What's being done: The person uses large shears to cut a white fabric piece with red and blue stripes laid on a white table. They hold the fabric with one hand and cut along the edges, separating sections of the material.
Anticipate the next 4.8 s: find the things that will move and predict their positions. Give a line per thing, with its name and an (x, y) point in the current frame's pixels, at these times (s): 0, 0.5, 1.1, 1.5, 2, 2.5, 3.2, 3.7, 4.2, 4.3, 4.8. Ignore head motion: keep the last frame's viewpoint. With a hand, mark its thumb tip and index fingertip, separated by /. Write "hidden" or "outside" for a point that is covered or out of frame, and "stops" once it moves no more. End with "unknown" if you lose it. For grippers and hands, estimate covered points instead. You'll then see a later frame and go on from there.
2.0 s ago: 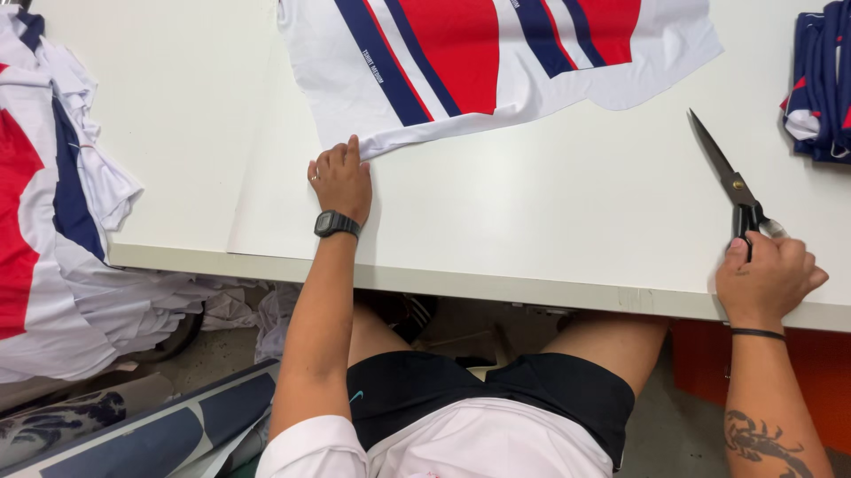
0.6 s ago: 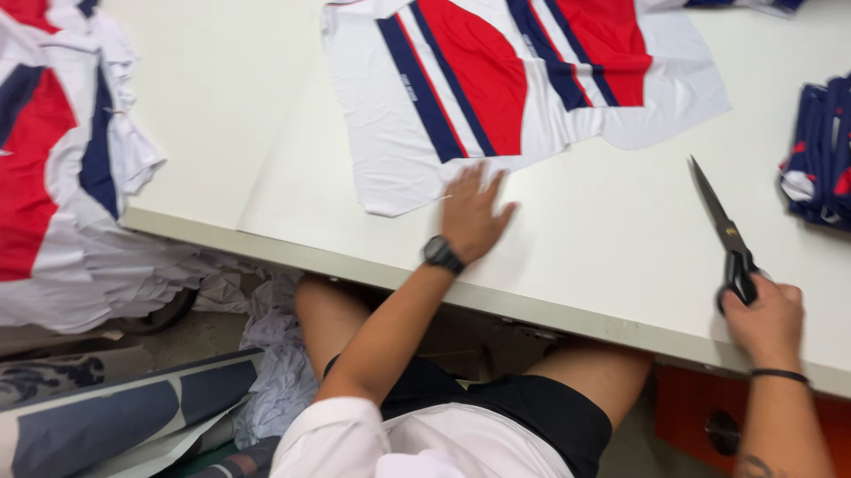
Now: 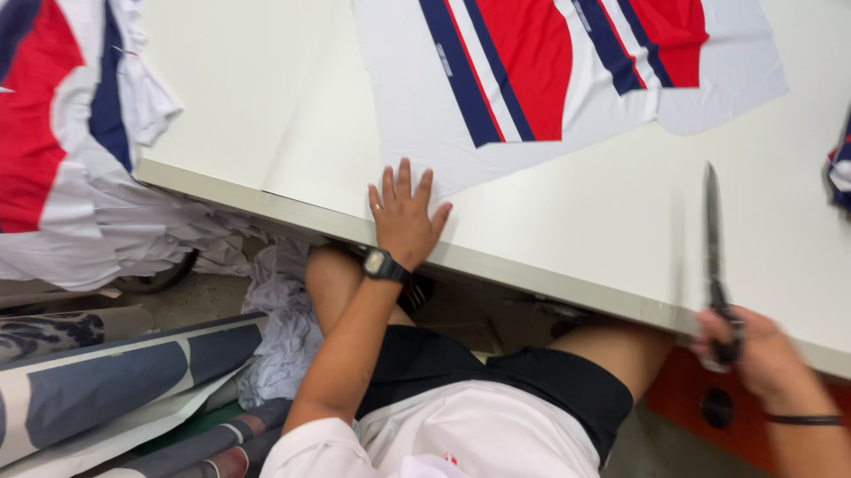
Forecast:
large black shears: (715, 272) (523, 253) (504, 228) (498, 226) (496, 212) (492, 198) (489, 187) (480, 166) (480, 170) (477, 162) (466, 138)
white fabric with red and navy striped panels: (565, 69) (550, 83) (554, 82) (554, 84) (551, 82) (553, 84) (552, 77) (548, 72) (549, 70) (547, 68) (555, 57)
left hand: (449, 205)/(427, 171) (442, 204)/(429, 176) (445, 206)/(431, 178) (445, 206)/(430, 178) (446, 204)/(431, 177) (447, 204)/(432, 176) (447, 203)/(432, 175) (448, 201)/(432, 173) (443, 177)/(425, 160) (438, 139)/(409, 109) (440, 138)/(401, 104)
right hand: (705, 314)/(704, 325) (553, 293)/(538, 320) (519, 253)/(518, 285) (505, 258)/(518, 289) (511, 235)/(511, 270) (503, 221)/(512, 253) (502, 205)/(509, 241) (488, 186)/(501, 219) (485, 190)/(503, 219) (487, 182)/(501, 216) (474, 151)/(487, 189)

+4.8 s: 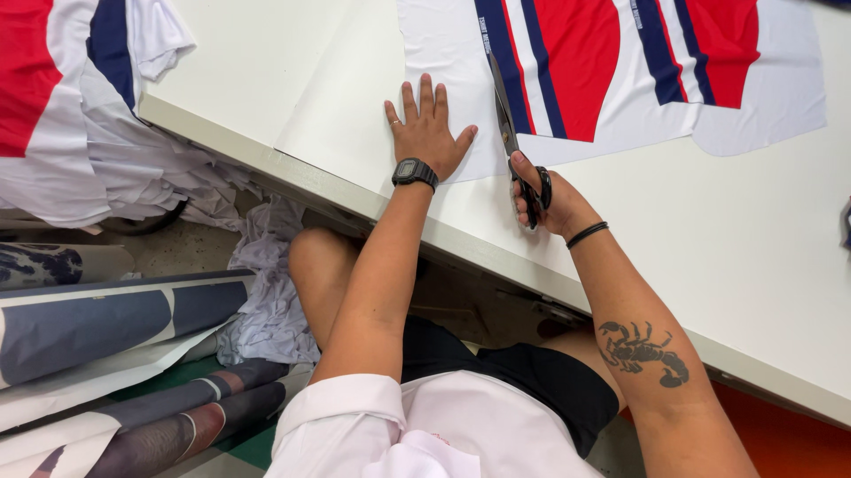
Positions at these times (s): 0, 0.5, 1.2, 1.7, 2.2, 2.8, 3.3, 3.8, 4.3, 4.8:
large black shears: (508, 134) (506, 134) (501, 104) (497, 83) (494, 69) (487, 40) (485, 30) (481, 25) outside (477, 1)
white fabric with red and navy striped panels: (614, 69) (614, 69) (614, 69) (615, 59) (612, 44) (613, 26) (611, 21) (609, 12) outside outside
right hand: (515, 149)/(518, 190) (504, 155)/(516, 188) (503, 113)/(512, 155) (504, 92)/(511, 138) (494, 84)/(507, 120) (492, 47)/(495, 91) (491, 36)/(498, 79) (479, 32)/(495, 72) outside/(486, 48) (478, 5)/(491, 47)

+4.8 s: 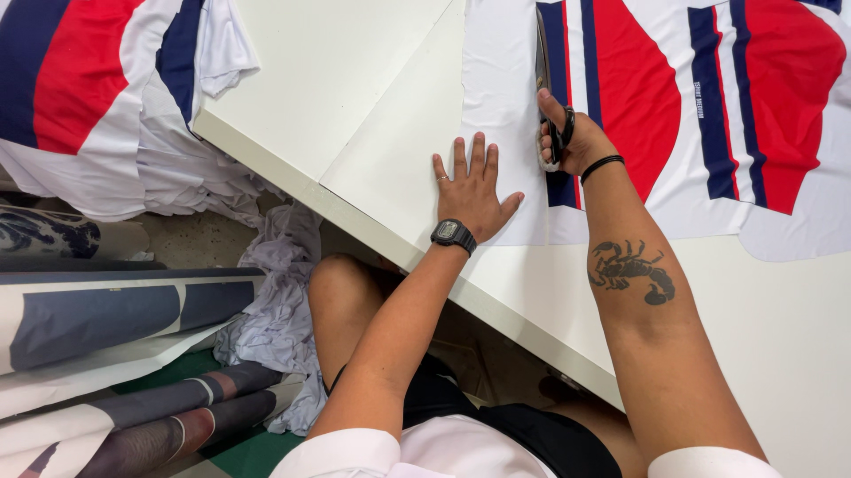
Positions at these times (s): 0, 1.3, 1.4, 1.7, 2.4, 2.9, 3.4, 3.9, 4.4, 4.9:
large black shears: (543, 81) (639, 294) (665, 308) (677, 353) (782, 263) (763, 267) (753, 159) (798, 93) (694, 246) (665, 359)
white fabric with red and navy striped panels: (675, 109) (678, 177) (691, 188) (704, 237) (679, 221) (643, 190) (606, 147) (588, 85) (596, 132) (590, 191)
left hand: (519, 196)/(491, 145) (503, 226)/(495, 214) (499, 251)/(491, 251) (429, 215)/(424, 213) (535, 238)/(532, 157) (549, 281)/(547, 221) (574, 78)/(549, 21) outside (479, 211)/(467, 167) (491, 254)/(480, 213)
right hand: (544, 86)/(546, 123) (630, 341)/(661, 318) (653, 363)/(684, 341) (635, 395)/(669, 384) (737, 310)/(785, 311) (720, 313)/(770, 315) (721, 211)/(765, 198) (747, 143)/(788, 142) (668, 287)/(714, 278) (658, 416)/(632, 399)

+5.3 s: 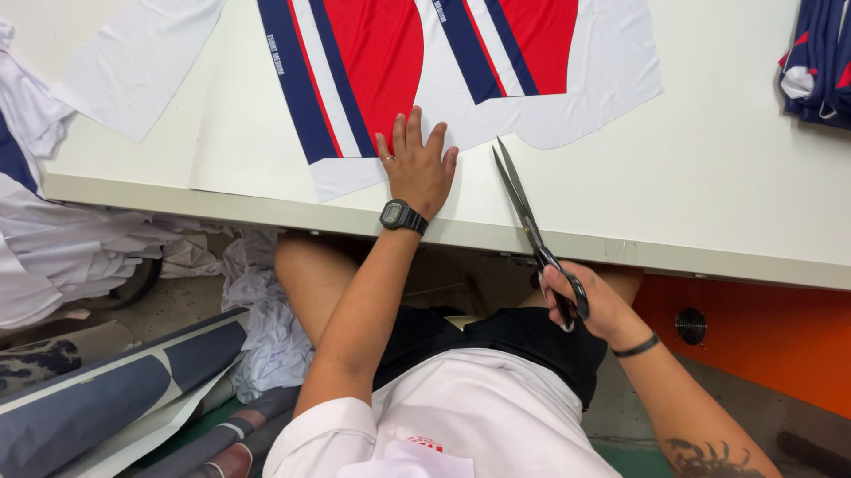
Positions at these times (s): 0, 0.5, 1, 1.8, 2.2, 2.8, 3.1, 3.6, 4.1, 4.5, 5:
large black shears: (532, 231) (521, 204) (521, 202) (512, 188) (512, 190) (511, 190) (503, 163) (500, 157) (500, 160) (490, 147) (482, 135)
left hand: (455, 152)/(442, 125) (455, 153)/(444, 127) (456, 152)/(443, 127) (463, 142)/(442, 120) (464, 141)/(442, 119) (467, 140)/(442, 122) (465, 139)/(441, 122) (467, 139)/(441, 120) (468, 139)/(440, 118) (448, 126)/(405, 93) (447, 127)/(405, 95)
right hand: (549, 267)/(545, 290) (536, 236)/(538, 262) (528, 236)/(541, 259) (525, 214)/(532, 246) (523, 219)/(535, 249) (524, 215)/(531, 246) (517, 184)/(523, 220) (512, 182)/(523, 214) (505, 189)/(523, 215) (501, 162)/(511, 199) (487, 152)/(502, 186)

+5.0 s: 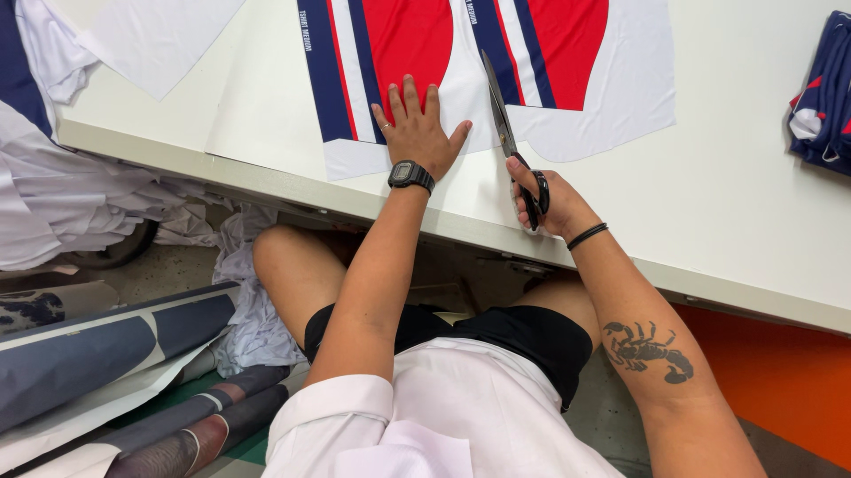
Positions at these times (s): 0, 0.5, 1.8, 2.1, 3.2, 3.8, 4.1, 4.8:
large black shears: (507, 138) (504, 136) (490, 80) (488, 76) (480, 51) (486, 57) (560, 67) (604, 168)
white fabric with red and navy striped panels: (463, 64) (462, 61) (462, 51) (462, 47) (462, 33) (463, 31) (468, 33) (501, 86)
left hand: (469, 124)/(430, 86) (469, 122)/(431, 84) (470, 126)/(432, 86) (471, 125)/(432, 86) (470, 123)/(432, 85) (471, 123)/(432, 84) (472, 123)/(432, 83) (433, 119)/(390, 68)
right hand: (510, 157)/(518, 192) (506, 156)/(517, 190) (496, 93)/(507, 137) (494, 92)/(505, 133) (484, 62)/(496, 105) (491, 78)/(502, 118) (553, 133)/(591, 123) (595, 221)/(600, 225)

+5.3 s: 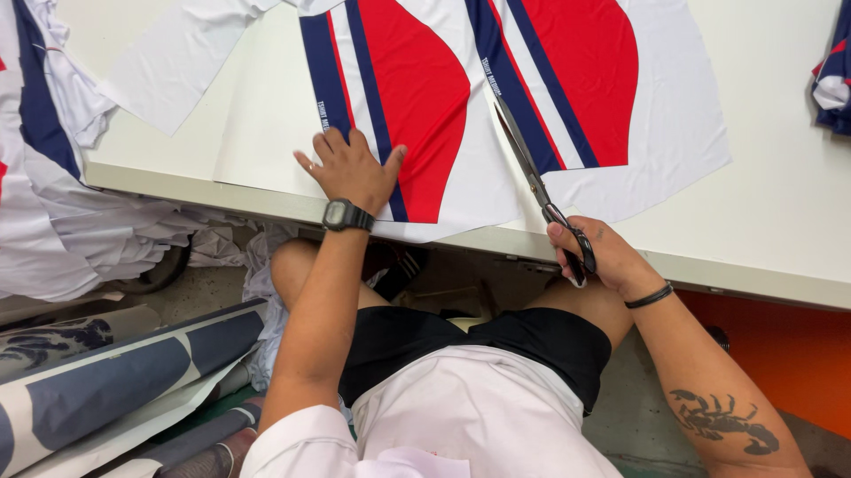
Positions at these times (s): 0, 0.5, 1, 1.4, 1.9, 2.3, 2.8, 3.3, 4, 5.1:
large black shears: (539, 190) (555, 218) (545, 213) (529, 192) (506, 142) (502, 137) (499, 138) (495, 131) (490, 109) (480, 84)
white fabric with red and navy striped panels: (479, 100) (475, 96) (479, 111) (478, 119) (478, 119) (476, 119) (473, 118) (472, 113) (475, 112) (472, 105)
left hand: (402, 154)/(356, 141) (342, 33)/(308, 3) (348, 50)/(299, 19) (440, 191)/(396, 140) (441, 190)/(398, 141) (442, 188)/(396, 139) (441, 188)/(398, 139) (456, 164)/(410, 117) stops
right hand: (549, 222)/(555, 246) (564, 269)/(570, 289) (555, 250)/(564, 274) (542, 223)/(547, 251) (515, 162)/(523, 195) (512, 156)/(522, 190) (504, 159)/(520, 190) (508, 145)/(517, 183) (501, 121)/(514, 159) (489, 89)/(503, 128)

